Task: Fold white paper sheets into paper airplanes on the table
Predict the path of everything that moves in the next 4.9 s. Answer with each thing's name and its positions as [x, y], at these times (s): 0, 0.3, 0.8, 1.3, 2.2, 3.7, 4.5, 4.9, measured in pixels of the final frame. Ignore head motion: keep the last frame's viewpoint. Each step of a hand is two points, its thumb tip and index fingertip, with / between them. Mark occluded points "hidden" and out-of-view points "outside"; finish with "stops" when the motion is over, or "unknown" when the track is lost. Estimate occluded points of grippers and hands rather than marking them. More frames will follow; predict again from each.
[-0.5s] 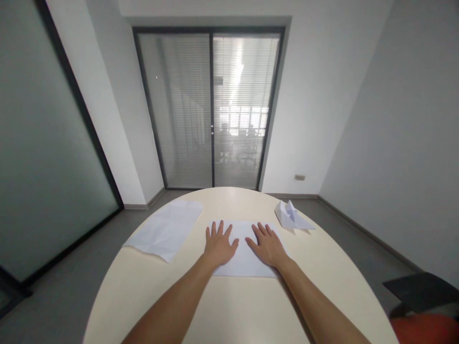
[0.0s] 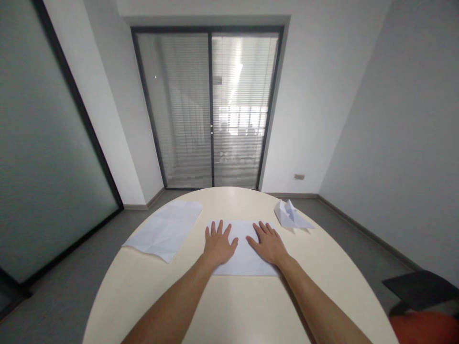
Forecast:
white paper sheet: [243, 247] [243, 247] [243, 246] [242, 241] [239, 239] [237, 238] [241, 238] [240, 239]

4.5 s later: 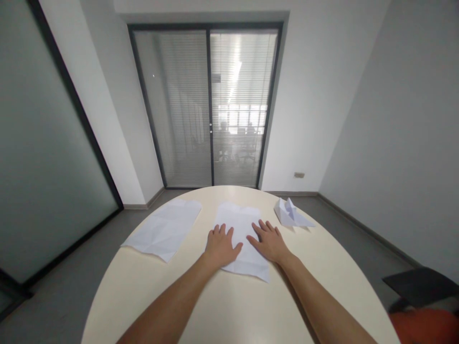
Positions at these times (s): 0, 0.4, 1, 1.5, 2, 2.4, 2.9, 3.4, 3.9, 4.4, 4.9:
white paper sheet: [240, 237] [240, 238] [241, 238] [242, 237] [242, 237] [243, 237] [241, 236] [244, 228] stops
left hand: [241, 243]/[232, 229] [240, 244]/[233, 229] [240, 243]/[234, 226] [239, 241]/[232, 225] [232, 233]/[232, 227] [227, 229]/[229, 230] [222, 223]/[224, 223] [221, 218]/[214, 207] [221, 222]/[216, 207] [243, 246]/[244, 235] [246, 249]/[244, 231]
right hand: [249, 237]/[253, 224] [250, 237]/[250, 225] [250, 235]/[248, 227] [251, 232]/[248, 231] [254, 228]/[251, 231] [258, 227]/[254, 228] [261, 223]/[263, 218] [269, 215]/[266, 215] [265, 219]/[270, 212] [258, 225]/[255, 218] [247, 238]/[244, 226]

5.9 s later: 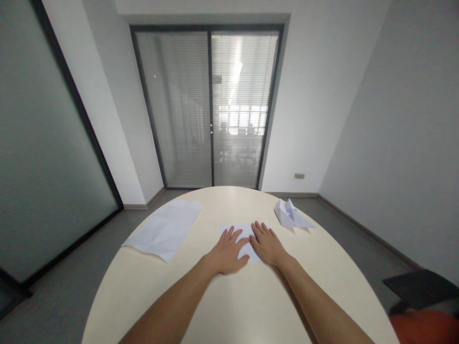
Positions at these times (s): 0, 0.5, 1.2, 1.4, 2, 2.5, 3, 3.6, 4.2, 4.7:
white paper sheet: [245, 242] [242, 240] [241, 237] [242, 236] [242, 234] stops
left hand: [247, 258]/[250, 239] [247, 253]/[244, 234] [246, 246]/[238, 229] [244, 244]/[237, 228] [233, 238]/[229, 225] [237, 241]/[234, 227] [237, 241]/[236, 229] [240, 242]/[241, 234] [240, 244]/[243, 237] [235, 238]/[234, 226]
right hand: [252, 237]/[253, 225] [248, 238]/[245, 227] [245, 242]/[248, 226] [245, 242]/[248, 226] [253, 235]/[254, 225] [244, 244]/[243, 229] [251, 233]/[248, 225] [246, 239]/[243, 231] [245, 241]/[242, 230] unknown

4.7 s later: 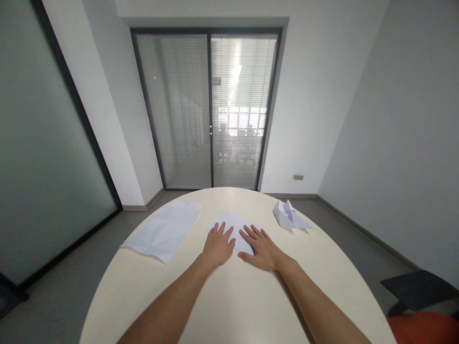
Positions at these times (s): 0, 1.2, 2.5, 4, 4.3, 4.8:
left hand: [233, 239]/[232, 227] [237, 240]/[236, 231] [233, 236]/[235, 234] [237, 240]/[239, 234] stops

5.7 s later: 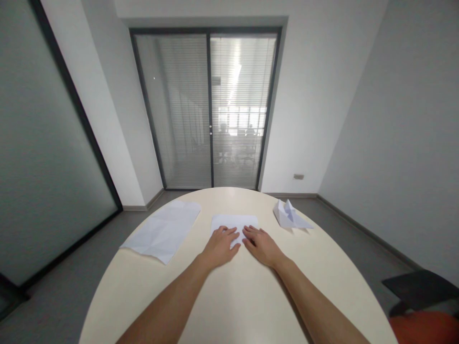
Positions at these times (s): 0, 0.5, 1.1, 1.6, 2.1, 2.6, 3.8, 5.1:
left hand: [238, 245]/[241, 235] [244, 254]/[247, 242] [241, 252]/[246, 239] [241, 253]/[244, 240] [242, 256]/[246, 243] [243, 252]/[244, 236] [240, 254]/[245, 238] [233, 234]/[233, 230]
right hand: [244, 240]/[240, 232] [250, 236]/[251, 227] [247, 239]/[252, 225] [250, 237]/[248, 229] [252, 234]/[252, 227] [247, 238]/[245, 232] [247, 238]/[240, 236] [248, 237]/[246, 240]

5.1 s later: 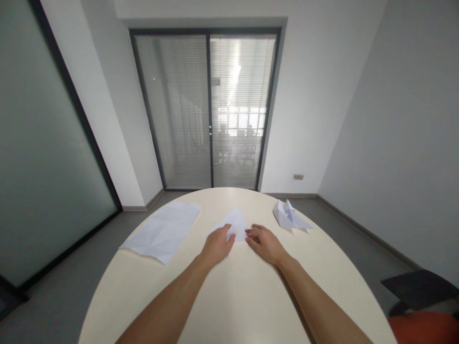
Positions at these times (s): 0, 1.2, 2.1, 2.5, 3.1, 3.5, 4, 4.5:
white paper sheet: [232, 227] [238, 231] stops
left hand: [233, 234]/[233, 230] [233, 237]/[235, 236] [234, 240]/[224, 226] [240, 246]/[235, 229] [233, 238]/[232, 229] [237, 242]/[237, 233] [242, 246]/[236, 233] [241, 247]/[237, 233]
right hand: [248, 238]/[246, 241] [245, 248]/[237, 244] [243, 250]/[236, 237] [243, 254]/[237, 234] [243, 246]/[236, 235] [244, 243]/[239, 235] [248, 237]/[243, 233] [254, 234]/[249, 233]

